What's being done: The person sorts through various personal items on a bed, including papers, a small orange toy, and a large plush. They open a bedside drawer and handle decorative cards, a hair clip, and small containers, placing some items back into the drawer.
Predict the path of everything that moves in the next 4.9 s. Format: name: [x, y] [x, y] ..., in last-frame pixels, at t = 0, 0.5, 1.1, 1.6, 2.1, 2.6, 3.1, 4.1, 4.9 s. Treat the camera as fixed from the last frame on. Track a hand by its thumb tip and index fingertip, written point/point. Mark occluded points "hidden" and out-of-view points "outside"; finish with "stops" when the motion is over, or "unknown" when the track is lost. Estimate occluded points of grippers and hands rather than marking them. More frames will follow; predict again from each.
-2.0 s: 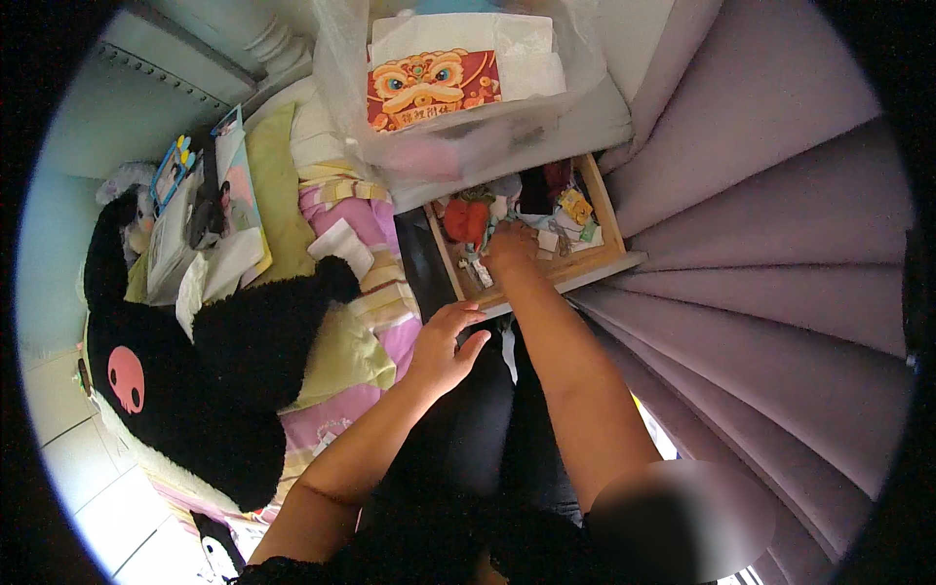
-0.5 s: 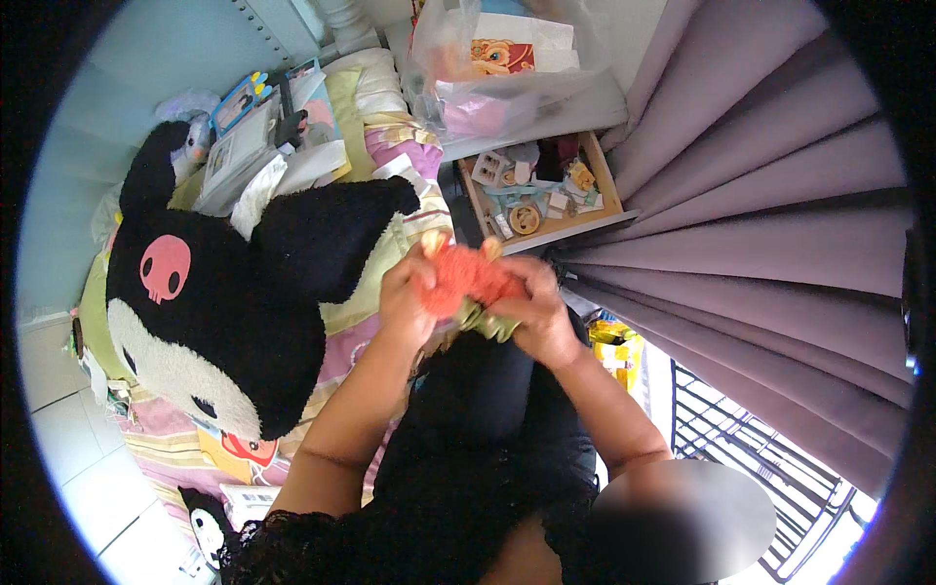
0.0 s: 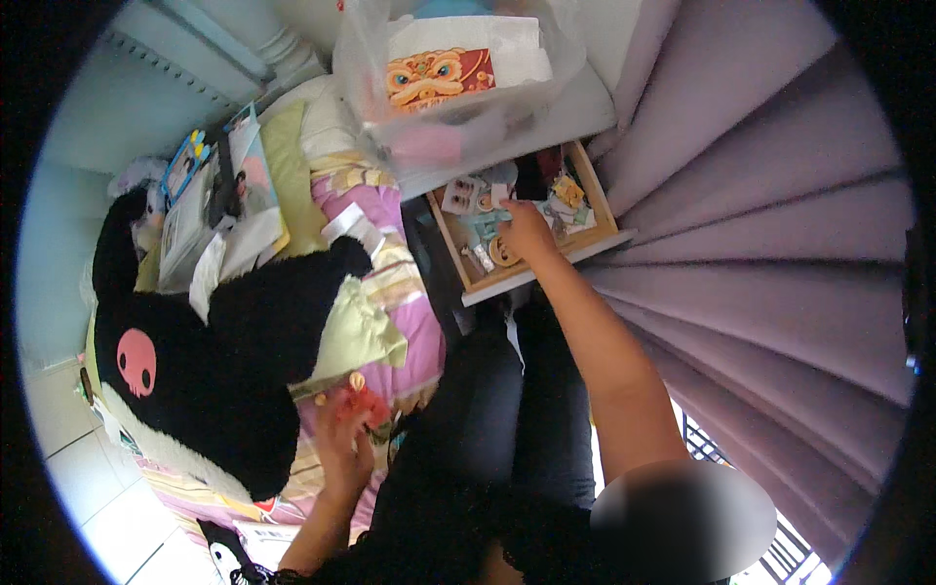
small blue plush bunny: hidden [519, 194] [397, 404] [363, 414] [347, 416] stops
maroon cloth bag: [548, 164] [548, 164] [548, 164] [546, 170] [456, 292] [375, 372] [469, 403] [437, 84] [437, 84]
dark drawstring pouch: [529, 177] [529, 177] [529, 177] [529, 177] [529, 177] [529, 177] [529, 177] [525, 175] [490, 314]
left hand: [361, 428]/[368, 412] [447, 352]/[446, 331] [388, 417]/[379, 384] [363, 429]/[347, 392] [448, 333]/[444, 295] [330, 365]/[326, 353] [430, 411]/[433, 421] [507, 268]/[496, 253] [458, 306]/[459, 293]
right hand: [500, 230]/[497, 205] [516, 210]/[520, 201] [432, 378]/[433, 389] [542, 173]/[549, 163] [524, 326]/[524, 310] [501, 399]/[499, 396] [488, 418]/[488, 369] [519, 194]/[533, 180] [536, 337]/[523, 319]

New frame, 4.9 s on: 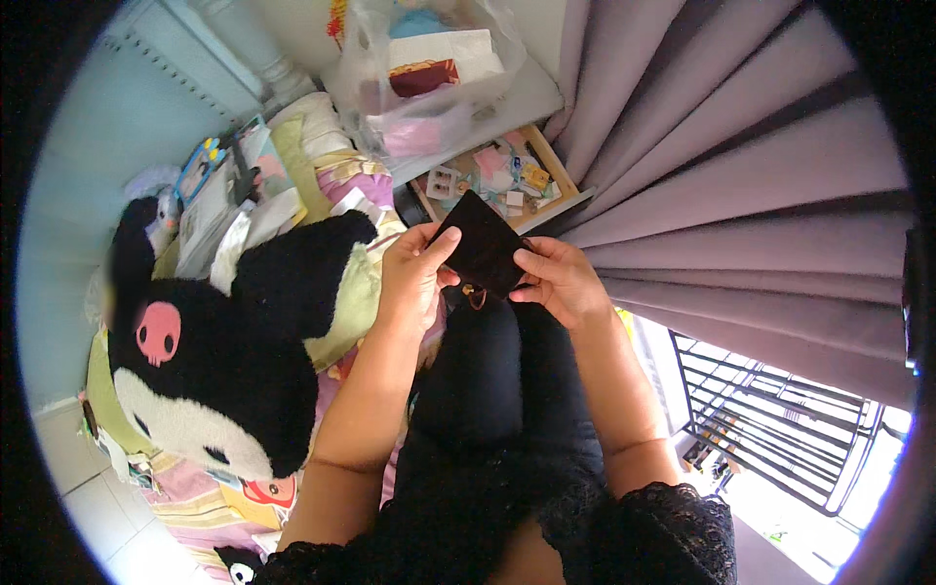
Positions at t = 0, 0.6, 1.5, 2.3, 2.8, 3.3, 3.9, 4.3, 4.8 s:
dark drawstring pouch: [481, 244] [470, 362] [455, 329] [469, 249] [443, 240] [442, 224] [440, 254] [461, 362] [462, 384]
white card of hair clips: [442, 183] [442, 183] [442, 183] [442, 183] [442, 183] [435, 192] [409, 385] hidden hidden
left hand: [455, 232]/[455, 228] [434, 339]/[449, 328] [406, 322]/[415, 323] [458, 238]/[457, 238] [444, 247]/[438, 238] [436, 240]/[423, 234] [414, 266]/[408, 254] [446, 372]/[432, 364] [430, 384]/[421, 379]
right hand: [520, 252]/[508, 246] [508, 321]/[496, 315] [472, 321]/[462, 296] [470, 252]/[471, 253] [451, 247]/[448, 247] [444, 186]/[445, 165] [430, 361]/[432, 345] [487, 347]/[491, 327] [487, 369]/[495, 357]

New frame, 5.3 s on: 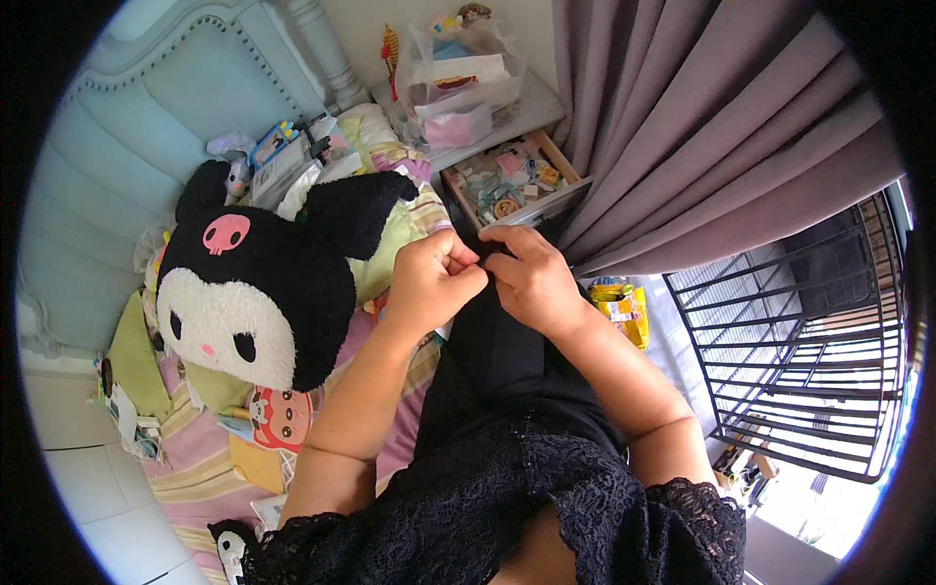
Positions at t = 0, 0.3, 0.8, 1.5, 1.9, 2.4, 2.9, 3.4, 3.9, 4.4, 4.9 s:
dark drawstring pouch: [487, 257] [462, 251] [473, 274] [456, 265] [459, 292] [438, 278] [440, 289] [464, 321] [458, 329] [432, 350] [430, 363]
white paper receipt: hidden hidden hidden hidden hidden [498, 260] [488, 252] [465, 271] [455, 267] [411, 283] [429, 304]
left hand: [476, 271]/[469, 266] [426, 236]/[427, 214] [448, 255]/[447, 255] [416, 250]/[429, 258] [444, 257]/[446, 254] [396, 254]/[407, 255] [391, 254]/[415, 267] [461, 278]/[467, 256] [429, 267]/[448, 260] [394, 277]/[415, 277] [404, 295]/[411, 289]
right hand: [497, 274]/[491, 265] [492, 264]/[486, 254] [479, 273]/[470, 261] [494, 270]/[495, 274] [481, 283]/[482, 278] [501, 247]/[500, 260] [492, 266]/[492, 254] [490, 273]/[488, 253] [483, 279]/[474, 265] [441, 284]/[431, 274] [426, 298]/[439, 302]

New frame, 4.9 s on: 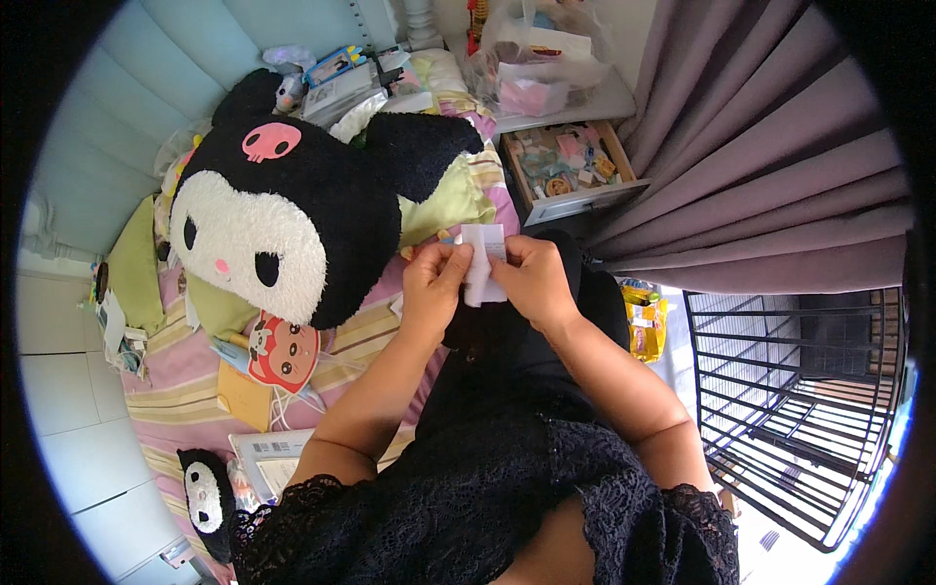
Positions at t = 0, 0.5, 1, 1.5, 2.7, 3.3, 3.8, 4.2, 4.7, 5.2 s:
dark drawstring pouch: [471, 326] [465, 328] [457, 330] [459, 332] [411, 308] [418, 311] [459, 317] [466, 321] [451, 330] [470, 325]
white paper receipt: [484, 263] [480, 256] [489, 257] [484, 261] [488, 238] [492, 237] [496, 244] [487, 255] [497, 288] [503, 265]
left hand: [461, 248]/[466, 244] [481, 273]/[471, 257] [451, 264]/[470, 265] [460, 266]/[473, 262] [409, 242]/[415, 247] [413, 242]/[421, 245] [478, 247]/[481, 251] [472, 256]/[477, 232] [464, 275]/[467, 288] [490, 270]/[490, 258]
right hand: [483, 256]/[493, 264] [487, 255]/[498, 255] [511, 244]/[495, 246] [514, 237]/[495, 246] [563, 223]/[555, 233] [566, 224]/[559, 236] [534, 227]/[521, 233] [510, 272]/[507, 251] [497, 279]/[500, 278] [511, 262]/[516, 237]

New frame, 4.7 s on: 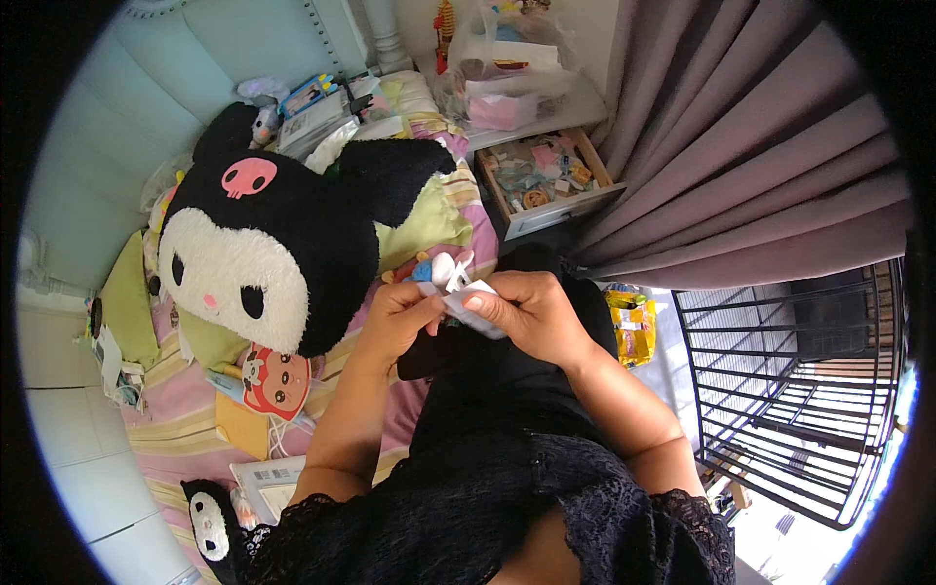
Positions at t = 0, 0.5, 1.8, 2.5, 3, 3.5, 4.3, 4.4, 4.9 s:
dark drawstring pouch: [431, 351] [450, 345] [446, 312] [477, 316] [472, 297] [500, 265] [552, 145] stops
white paper receipt: [472, 307] [478, 284] [491, 309] hidden hidden hidden hidden hidden hidden
left hand: [440, 296]/[445, 309] [466, 289]/[465, 277] [398, 239]/[425, 243] [464, 277]/[462, 282] [447, 265]/[458, 277] [452, 224]/[461, 241] [513, 170]/[500, 175] [510, 174]/[497, 177] [527, 164]/[520, 171]
right hand: [468, 299]/[473, 298] [484, 280]/[487, 256] [489, 296]/[485, 273] [483, 302]/[486, 290] [484, 309]/[487, 291] [540, 272]/[542, 262] [520, 180]/[517, 169] [501, 183]/[496, 165] [534, 188]/[530, 162]

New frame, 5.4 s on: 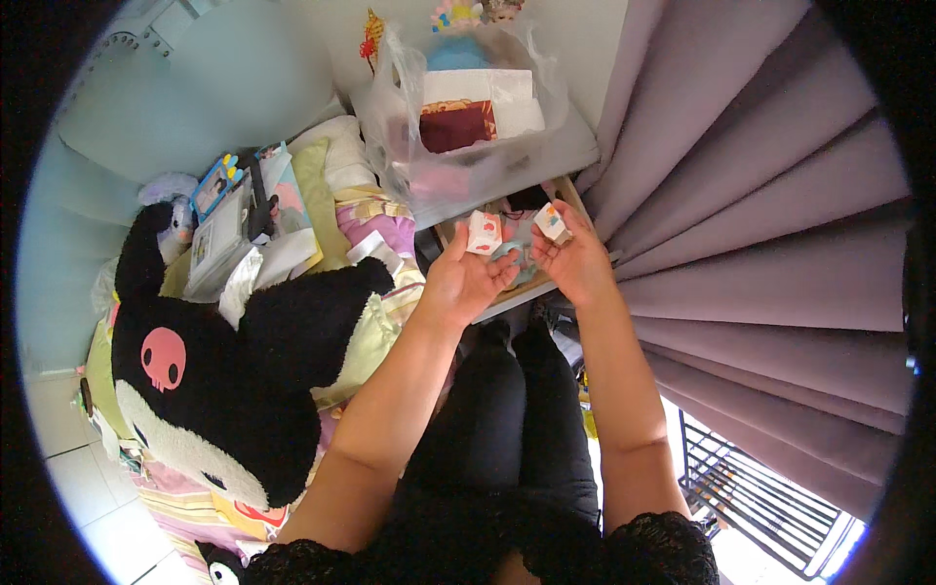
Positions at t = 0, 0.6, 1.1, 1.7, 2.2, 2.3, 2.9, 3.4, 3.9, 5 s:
small box with red print: [484, 233] [475, 363] [419, 479] [419, 516] [390, 521] [397, 533] [370, 533] [370, 482] [392, 463] hidden
small box with blue print: [551, 221] [515, 341] [432, 474] [435, 522] [455, 515] [457, 515] [401, 508] [370, 448] [383, 443] hidden
cube lip balm base: hidden hidden hidden hidden hidden hidden [457, 498] [439, 503] [430, 479] [413, 521]
white cube lip balm cap: hidden hidden hidden hidden hidden hidden [467, 494] [437, 495] [434, 474] [423, 520]
left hand: [461, 224]/[493, 225] [468, 309]/[497, 324] [398, 447]/[433, 434] [398, 500]/[440, 481] [433, 534]/[427, 498] [445, 545]/[431, 513] [388, 524]/[393, 499] [351, 453]/[388, 456] [361, 458]/[387, 454] [387, 517]/[419, 513]
right hand: [570, 213]/[557, 203] [521, 302]/[516, 332] [453, 508]/[450, 501] [456, 550]/[447, 545] [468, 521]/[460, 493] [471, 513]/[459, 487] [472, 512]/[454, 482] [444, 514]/[440, 486] [434, 491]/[434, 464] [424, 530]/[428, 510]

